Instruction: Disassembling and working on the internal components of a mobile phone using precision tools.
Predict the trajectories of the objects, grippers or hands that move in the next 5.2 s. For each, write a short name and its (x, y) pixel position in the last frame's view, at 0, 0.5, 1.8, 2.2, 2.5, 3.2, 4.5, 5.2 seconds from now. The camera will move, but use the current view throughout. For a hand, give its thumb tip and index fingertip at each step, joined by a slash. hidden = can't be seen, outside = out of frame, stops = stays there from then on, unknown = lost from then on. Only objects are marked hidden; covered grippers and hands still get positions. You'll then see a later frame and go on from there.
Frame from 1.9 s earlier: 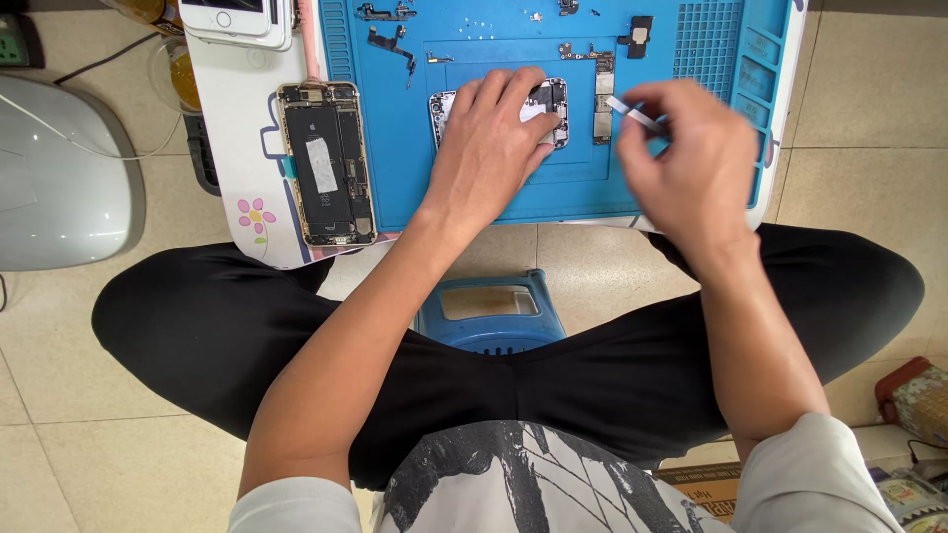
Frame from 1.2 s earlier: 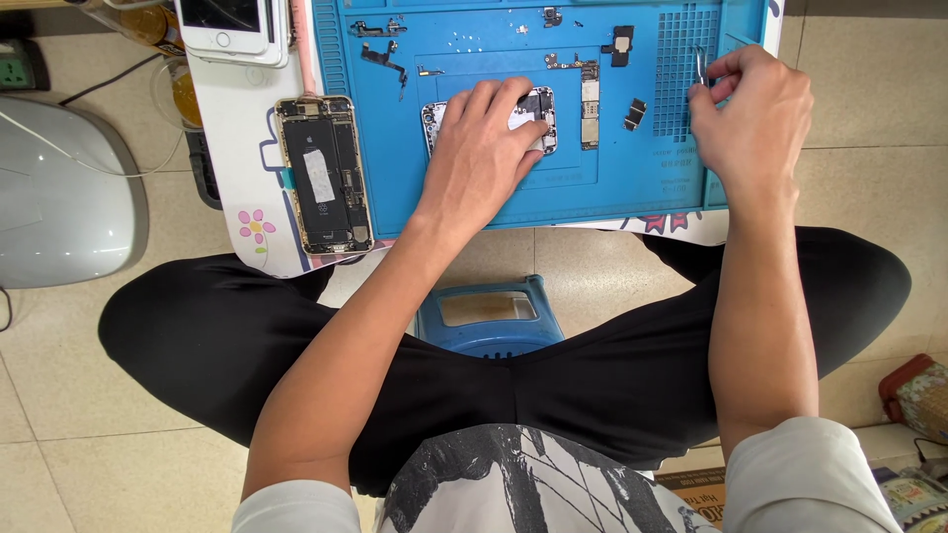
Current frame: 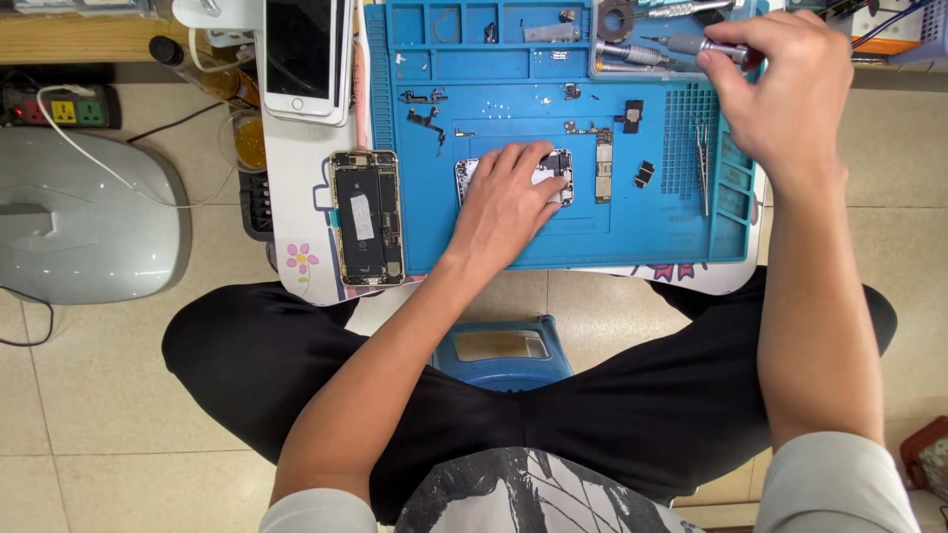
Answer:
silver precision screwdriver: (708, 49) (625, 167) (608, 175) stops
right hand: (711, 55)/(713, 28) (619, 163)/(619, 163) (586, 180)/(589, 172) stops

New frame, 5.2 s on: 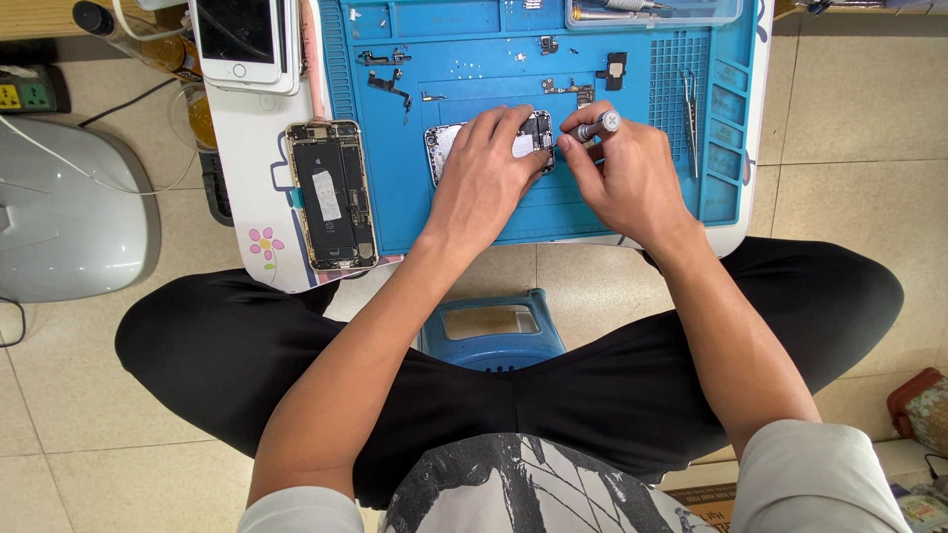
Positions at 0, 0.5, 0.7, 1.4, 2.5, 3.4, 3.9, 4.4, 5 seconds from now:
right hand: (567, 139)/(568, 128) (564, 140)/(564, 134) (561, 138)/(564, 128) (575, 121)/(568, 111) (587, 109)/(586, 99) (592, 110)/(589, 101) (592, 110)/(588, 100) (577, 116)/(579, 113) (579, 124)/(573, 118)

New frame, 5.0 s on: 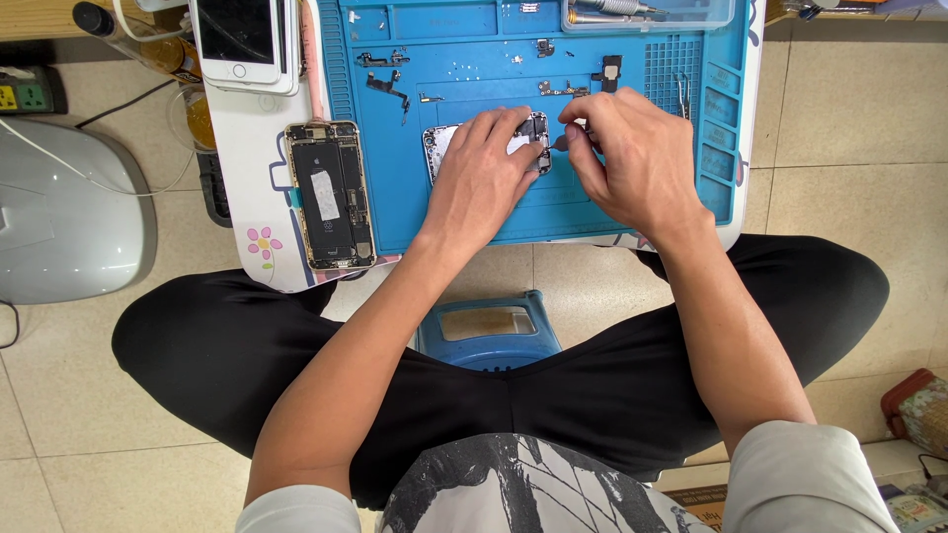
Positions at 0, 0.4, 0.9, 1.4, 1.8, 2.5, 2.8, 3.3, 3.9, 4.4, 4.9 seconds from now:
silver precision screwdriver: (582, 135) (579, 133) (580, 130) (574, 139) (560, 144) (559, 138) (557, 136) (559, 139) (565, 136) (560, 137) (553, 139)
right hand: (576, 123)/(570, 117) (555, 121)/(560, 95) (566, 130)/(573, 95) (551, 130)/(574, 124) (568, 129)/(570, 121) (560, 118)/(562, 121) (568, 123)/(561, 110) (562, 126)/(563, 115) (566, 119)/(567, 112) (559, 121)/(568, 123) (553, 126)/(555, 121)

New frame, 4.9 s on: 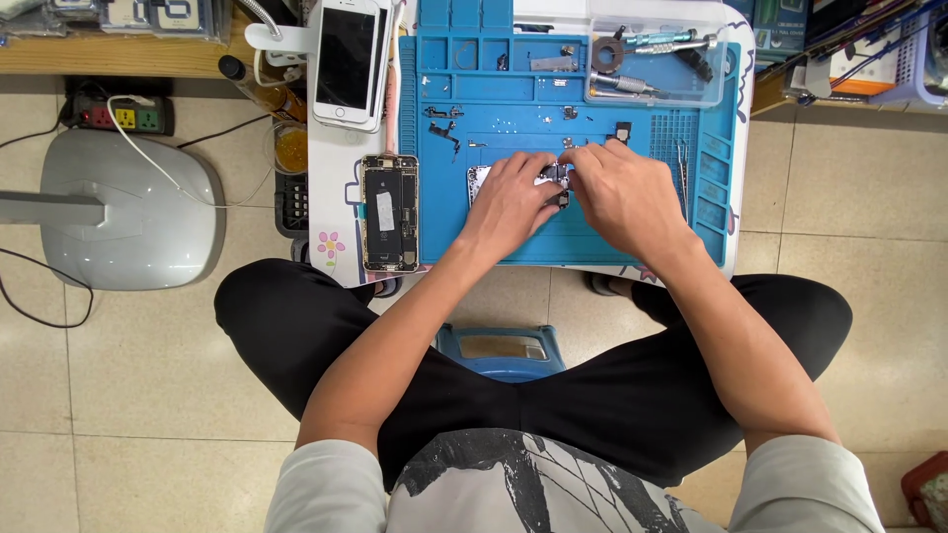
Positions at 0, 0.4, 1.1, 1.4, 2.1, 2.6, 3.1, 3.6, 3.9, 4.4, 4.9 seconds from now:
silver precision screwdriver: (572, 176) (572, 177) (571, 179) (575, 180) (574, 176) (655, 160) (694, 229) (682, 239) (773, 267) (808, 200) (629, 183)
phone screen assembly with silver backplate: (518, 187) (518, 187) (514, 184) (516, 186) (515, 186) (534, 201) stops
left hand: (554, 207)/(554, 192) (555, 207)/(553, 192) (554, 206)/(555, 190) (552, 208)/(556, 192) (531, 189)/(547, 182) (469, 177)/(475, 145) (589, 433)/(601, 420) (592, 396)/(590, 383) (619, 380)/(598, 387) (631, 341)/(638, 331) (563, 245)/(558, 230)
right hand: (572, 166)/(574, 163) (572, 162)/(581, 169) (575, 160)/(581, 166) (579, 160)/(584, 166) (579, 163)/(581, 166) (640, 157)/(634, 160) (717, 228)/(704, 222) (686, 223)/(673, 224) (769, 267)/(758, 268) (789, 182)/(797, 177) (621, 172)/(621, 180)

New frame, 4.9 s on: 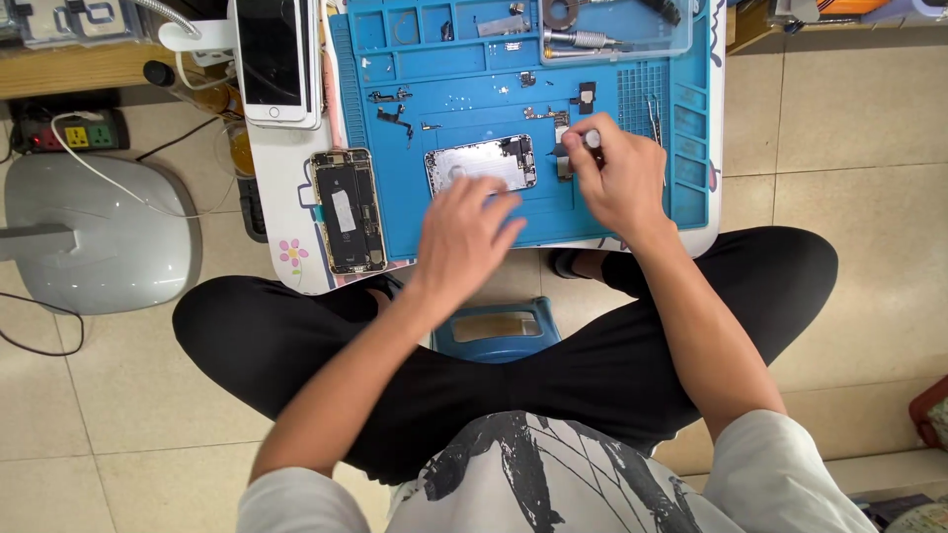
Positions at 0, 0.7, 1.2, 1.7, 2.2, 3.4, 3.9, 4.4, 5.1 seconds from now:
silver precision screwdriver: (579, 144) (565, 155) (555, 157) (553, 157) (553, 158) (540, 160) stops
left hand: (521, 216)/(515, 201) (520, 195)/(523, 168) (518, 192)/(523, 167) stops
right hand: (568, 133)/(571, 141) (551, 150)/(552, 149) (543, 153)/(545, 154) (541, 155)/(544, 153) (529, 156)/(539, 152) (541, 140)/(537, 138) (538, 142)/(528, 141) stops

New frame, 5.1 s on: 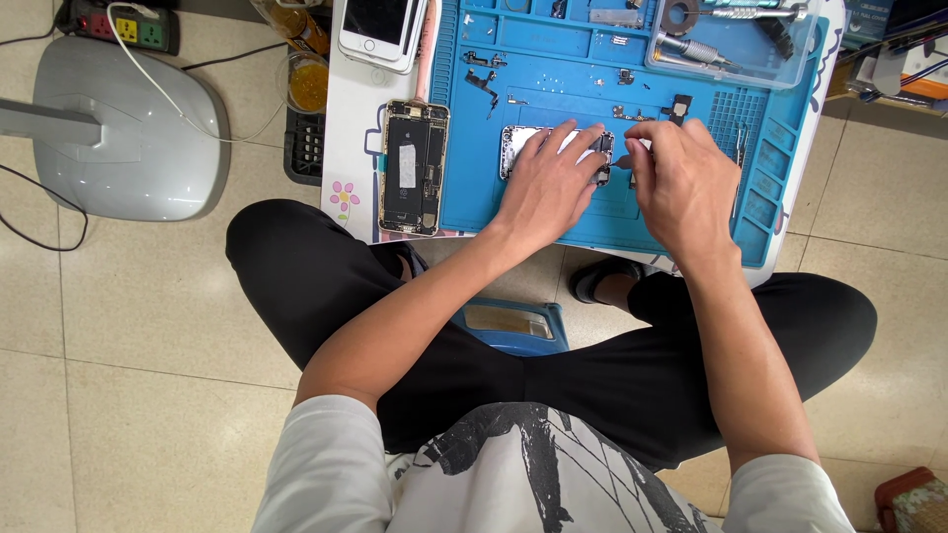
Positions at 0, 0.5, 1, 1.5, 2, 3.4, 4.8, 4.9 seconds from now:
silver precision screwdriver: (630, 160) (629, 160) (628, 158) (627, 160) (625, 159) (759, 54) (714, 47) (714, 47)
right hand: (632, 137)/(631, 134) (634, 135)/(631, 131) (631, 134)/(628, 132) (634, 136)/(628, 133) (636, 137)/(631, 128) (775, 65)/(774, 36) (731, 160)/(749, 154) (720, 162)/(739, 159)

